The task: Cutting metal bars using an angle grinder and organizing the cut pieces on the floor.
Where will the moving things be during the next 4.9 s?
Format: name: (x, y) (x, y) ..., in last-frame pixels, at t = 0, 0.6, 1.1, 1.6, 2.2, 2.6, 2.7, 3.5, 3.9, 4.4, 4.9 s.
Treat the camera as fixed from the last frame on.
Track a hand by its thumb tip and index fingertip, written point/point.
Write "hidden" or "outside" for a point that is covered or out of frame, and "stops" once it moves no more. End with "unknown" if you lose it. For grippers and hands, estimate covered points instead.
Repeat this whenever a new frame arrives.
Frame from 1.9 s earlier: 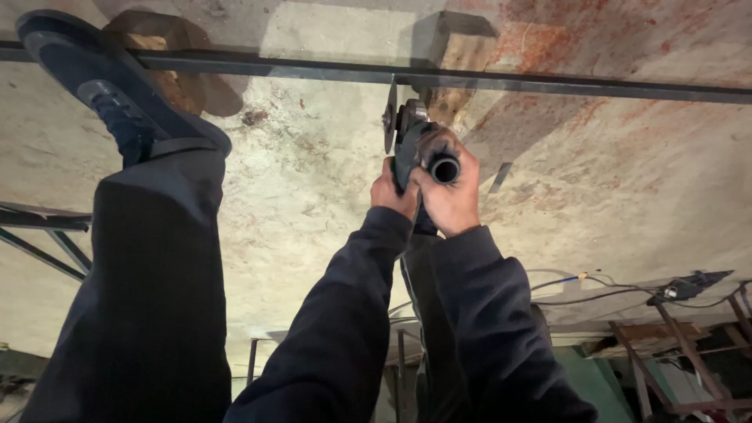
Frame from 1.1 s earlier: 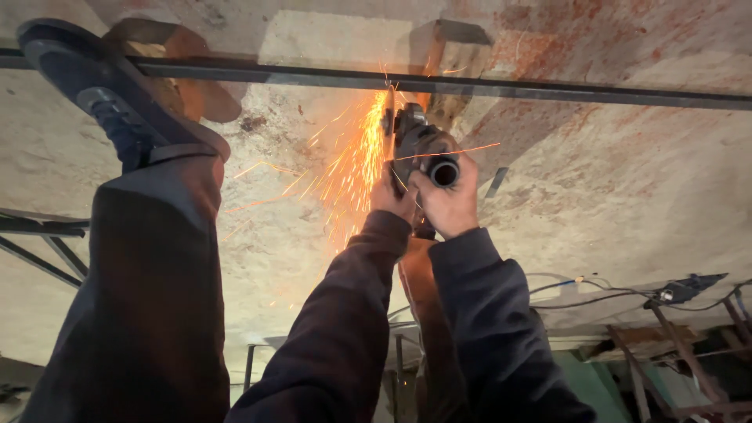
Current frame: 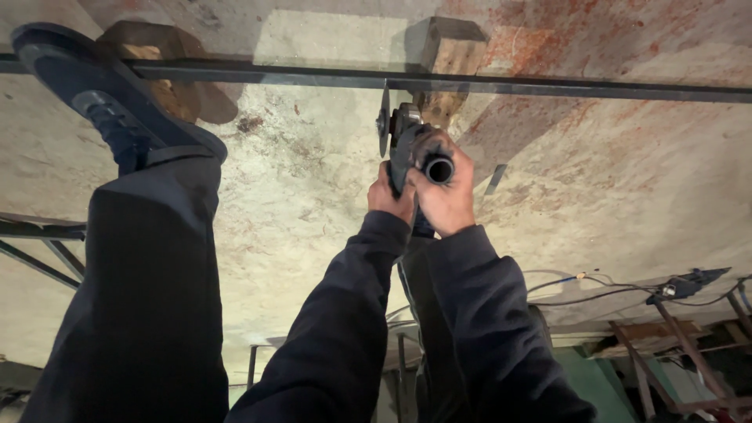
right hand: (413, 173)/(422, 163) (415, 174)/(425, 162) (418, 174)/(431, 166) (416, 170)/(425, 161) (415, 164)/(427, 157) (410, 161)/(421, 147) (410, 165)/(419, 155) (411, 156)/(420, 147) (415, 158)/(422, 147) (417, 162)/(428, 153) (423, 155)/(432, 144)

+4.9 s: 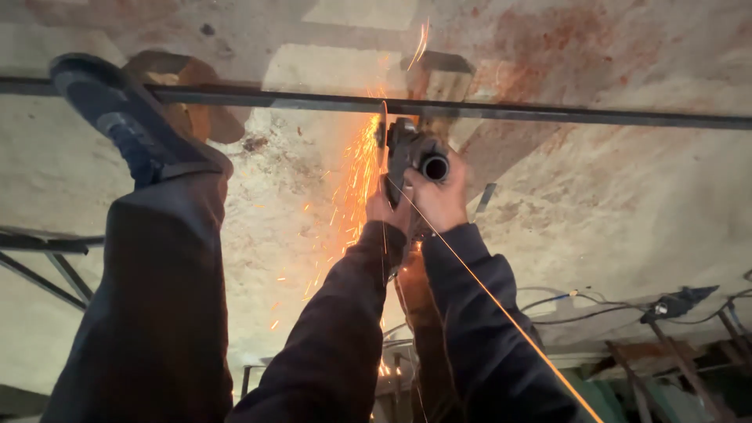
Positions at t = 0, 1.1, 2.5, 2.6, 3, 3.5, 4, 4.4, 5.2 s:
black angle grinder: (401, 156) (395, 151) (404, 221) (398, 208) (397, 196) (401, 203) (411, 199) (414, 193) (404, 199)
left hand: (411, 187)/(400, 178) (410, 180)/(395, 178) (408, 239)/(394, 229) (404, 228)/(395, 226) (403, 222)/(394, 212) (408, 219)/(392, 217) (418, 217)/(403, 214) (416, 213)/(399, 201) (415, 217)/(400, 212)
right hand: (410, 172)/(418, 161) (403, 167)/(407, 150) outside outside outside (451, 292)/(476, 234) outside (525, 299)/(518, 259) (415, 217)/(422, 194)

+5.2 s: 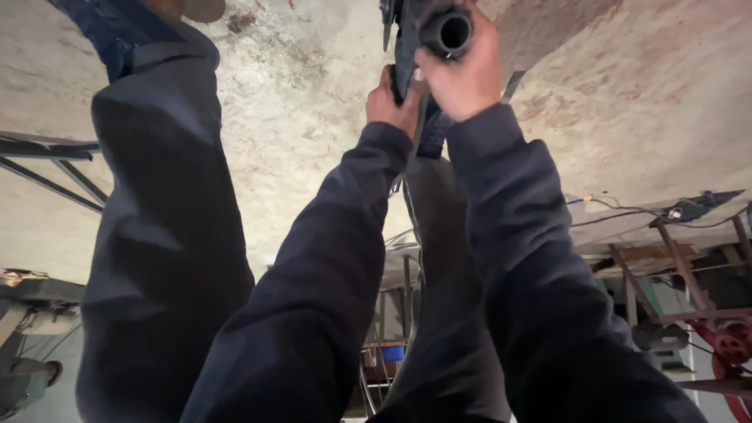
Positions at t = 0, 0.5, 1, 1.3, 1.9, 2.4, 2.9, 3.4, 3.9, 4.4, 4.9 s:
black angle grinder: (411, 41) (418, 25) (411, 5) (415, 25) (413, 28) (409, 21) (414, 20) (417, 21) (419, 28) (416, 36) (414, 43)
left hand: (423, 73)/(406, 74) (428, 64)/(409, 67) (426, 56)/(411, 50) (425, 63)/(405, 65) (426, 65)/(409, 68) (423, 60)/(408, 67) (426, 58)/(407, 62) (429, 58)/(398, 58) (434, 64)/(415, 74) (428, 68)/(416, 79) (425, 69)/(413, 78)
right hand: (423, 52)/(433, 17) (431, 38)/(449, 1) (423, 13)/outside (423, 27)/outside (427, 21)/outside (423, 17)/outside (428, 10)/outside (427, 13)/outside (428, 20)/outside (423, 24)/(429, 5) (424, 23)/outside

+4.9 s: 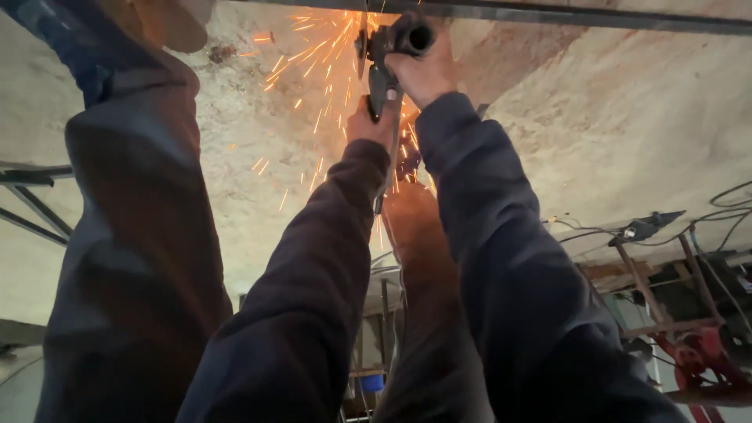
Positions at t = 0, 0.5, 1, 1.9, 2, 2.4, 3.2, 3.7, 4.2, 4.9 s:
black angle grinder: (382, 71) (380, 71) (386, 78) (381, 92) (381, 96) (383, 102) (365, 103) (374, 118) (384, 103) (368, 137)
shorter dark square metal bar: (211, 15) (211, 15) (211, 15) (211, 15) (211, 15) (211, 15) (211, 15) (211, 15) outside hidden
left hand: (393, 95)/(381, 102) (390, 106)/(373, 111) (396, 107)/(375, 112) (395, 118)/(375, 129) (392, 122)/(372, 129) (395, 124)/(380, 139) (373, 128)/(352, 126) (325, 92)/(309, 58) outside outside
right hand: (390, 53)/(407, 26) (386, 62)/(396, 42) (386, 69)/(390, 61) (384, 77)/(384, 68) (383, 81)/(387, 65) (387, 84)/(402, 56) (370, 89)/(391, 54) (388, 126)/(398, 109) (397, 124)/(415, 110) (372, 166)/(382, 156)

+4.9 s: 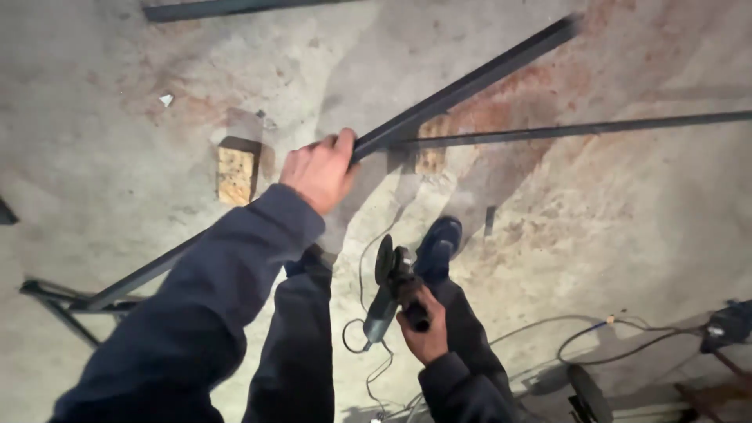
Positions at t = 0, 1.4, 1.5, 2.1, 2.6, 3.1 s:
black angle grinder: (394, 291) (599, 421) (605, 420) (496, 296) (476, 231) (533, 213)
shorter dark square metal bar: (329, 165) (652, 243) (654, 238) (669, 230) (612, 306) (455, 422)
longer dark square metal bar: (582, 129) (582, 129) (582, 129) (562, 75) (578, 123) (600, 94)
left hand: (351, 165)/(337, 147) (466, 138)/(454, 124) (465, 136)/(455, 125) (455, 125)/(465, 101) (399, 176)/(401, 148) (281, 207)/(286, 175)
right hand: (400, 313)/(406, 304) outside outside (576, 330)/(592, 327) (536, 263)/(544, 262) (568, 246)/(584, 239)

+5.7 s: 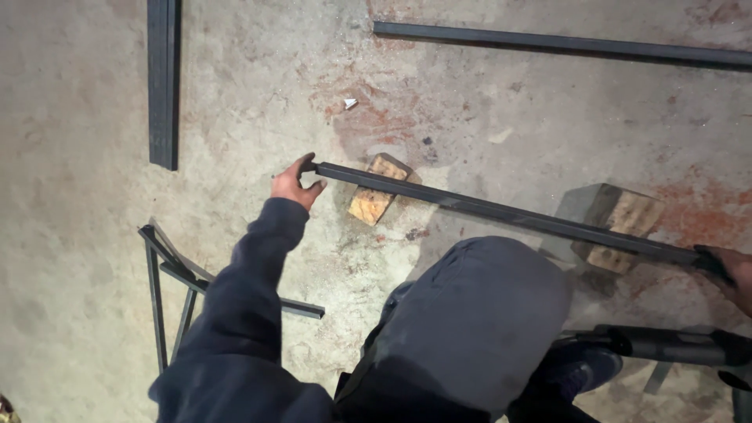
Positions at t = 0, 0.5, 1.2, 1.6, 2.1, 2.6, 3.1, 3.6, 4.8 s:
shorter dark square metal bar: (505, 214) (504, 216) (504, 214) (500, 214) (500, 214) (500, 213) (513, 218) (513, 218) (540, 229)
longer dark square metal bar: (693, 261) (691, 260) (687, 258) (688, 259) (685, 261) (684, 261) (727, 270) (727, 270) outside
small flat metal strip: (657, 377) (657, 377) (657, 377) (657, 377) (657, 377) (657, 377) (657, 377) (657, 377) outside
left hand: (321, 177)/(310, 152) (315, 184)/(313, 173) (316, 178)/(316, 167) (315, 184)/(314, 178) (313, 173)/(310, 170) (312, 171)/(309, 169) (302, 164)/(298, 164) (605, 206)/(597, 179) (702, 300)/(689, 276)
right hand: (712, 270)/(710, 245) (693, 266)/(688, 243) (695, 268)/(690, 242) (691, 269)/(691, 242) (688, 270)/(688, 248) (689, 270)/(688, 243) (689, 296)/(717, 245) outside outside

